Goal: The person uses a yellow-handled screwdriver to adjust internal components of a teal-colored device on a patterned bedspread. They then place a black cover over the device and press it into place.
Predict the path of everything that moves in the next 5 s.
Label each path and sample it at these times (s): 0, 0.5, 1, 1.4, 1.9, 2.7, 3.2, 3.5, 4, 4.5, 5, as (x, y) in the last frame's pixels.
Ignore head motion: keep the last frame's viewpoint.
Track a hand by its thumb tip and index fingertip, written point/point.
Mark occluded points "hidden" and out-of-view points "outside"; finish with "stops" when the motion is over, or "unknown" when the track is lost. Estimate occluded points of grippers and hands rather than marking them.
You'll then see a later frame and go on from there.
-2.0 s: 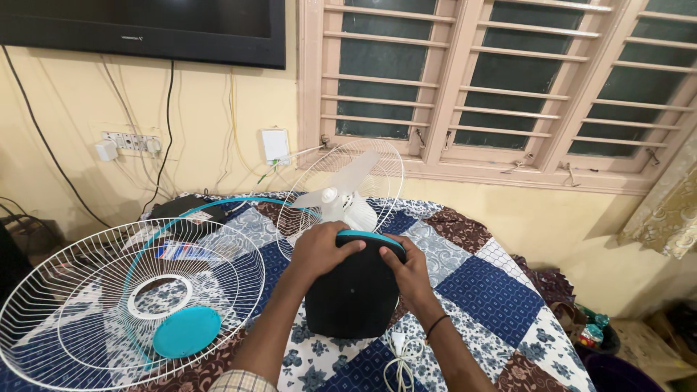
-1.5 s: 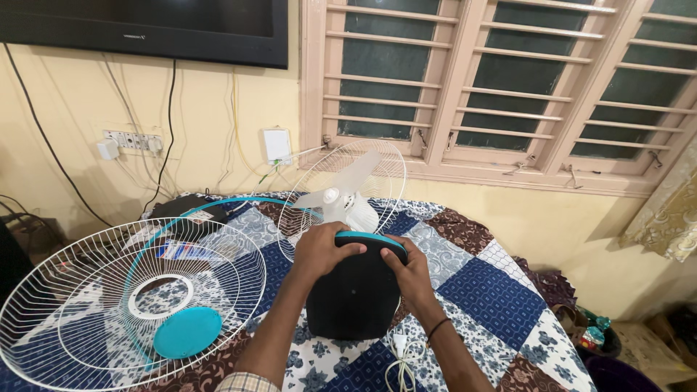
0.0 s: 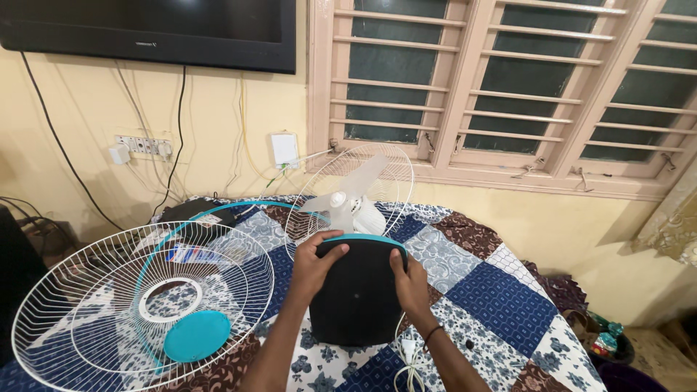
left hand: (347, 248)/(344, 235) (347, 239)/(337, 235) (352, 251)/(342, 236) (352, 255)/(341, 235) (350, 246)/(330, 235) (339, 240)/(324, 236) (341, 287)/(323, 269) (341, 299)/(328, 282) (345, 296)/(328, 286) (342, 291)/(319, 288) (336, 288)/(319, 292)
right hand: (394, 251)/(392, 265) (385, 258)/(391, 231) (395, 254)/(391, 240) (393, 257)/(389, 240) (392, 250)/(391, 255) (394, 271)/(382, 260) (392, 262)/(387, 262) (396, 263)/(388, 263) (372, 323)/(384, 290) (375, 316)/(397, 293) (390, 284)/(415, 258)

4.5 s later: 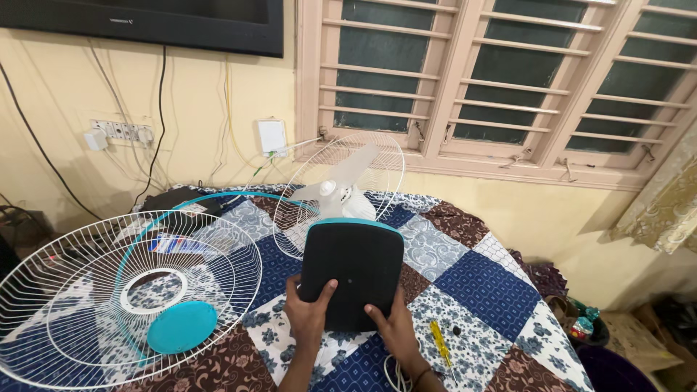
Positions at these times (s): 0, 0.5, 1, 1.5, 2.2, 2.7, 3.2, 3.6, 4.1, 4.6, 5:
left hand: (335, 281)/(311, 278) (328, 278)/(311, 282) (328, 280)/(316, 283) (330, 282)/(316, 275) (325, 279)/(309, 278) (327, 282)/(309, 274) (332, 253)/(322, 248) (321, 250)/(312, 247) (337, 307)/(321, 276) (338, 311)/(319, 276) (339, 287)/(290, 253)
right hand: (368, 305)/(389, 282) (382, 273)/(407, 247) (386, 261)/(403, 258) (390, 265)/(411, 242) (395, 244)/(387, 230) (390, 244)/(381, 245) (397, 243)/(390, 237) (362, 316)/(368, 278) (367, 311)/(378, 276) (367, 312)/(380, 277) (367, 308)/(392, 272)

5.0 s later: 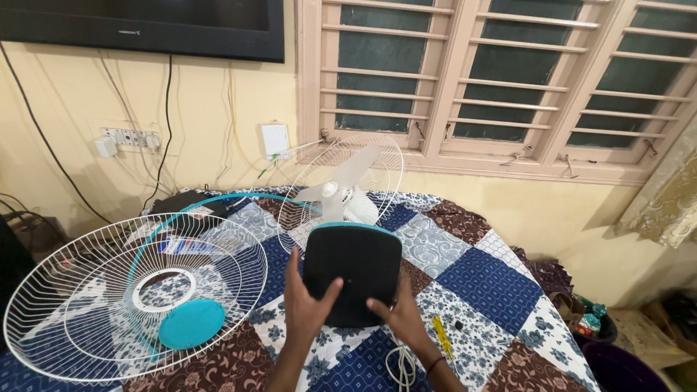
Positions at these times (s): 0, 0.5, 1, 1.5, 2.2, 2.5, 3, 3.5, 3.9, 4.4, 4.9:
small black plastic piece: (458, 324) (458, 324) (458, 324) (458, 324) (458, 324) (458, 323) (456, 321) (486, 316) (477, 314) stops
left hand: (341, 282)/(293, 250) (340, 248)/(323, 249) (335, 251)/(312, 247) (362, 289)/(347, 274) (455, 347)/(442, 311) (436, 323)/(430, 304) (437, 325)/(433, 310) (435, 319)/(432, 304) (444, 317)/(452, 312) (446, 319)/(445, 316) (452, 330)/(447, 328)
right hand: (369, 302)/(393, 267) (381, 271)/(393, 251) (379, 275)/(394, 252) (450, 300)/(451, 291) (485, 324)/(490, 317) (463, 325)/(468, 316) (457, 323)/(451, 319) (485, 314)/(482, 308) (470, 314)/(469, 309) (468, 317)/(465, 309) (473, 320)/(472, 310)

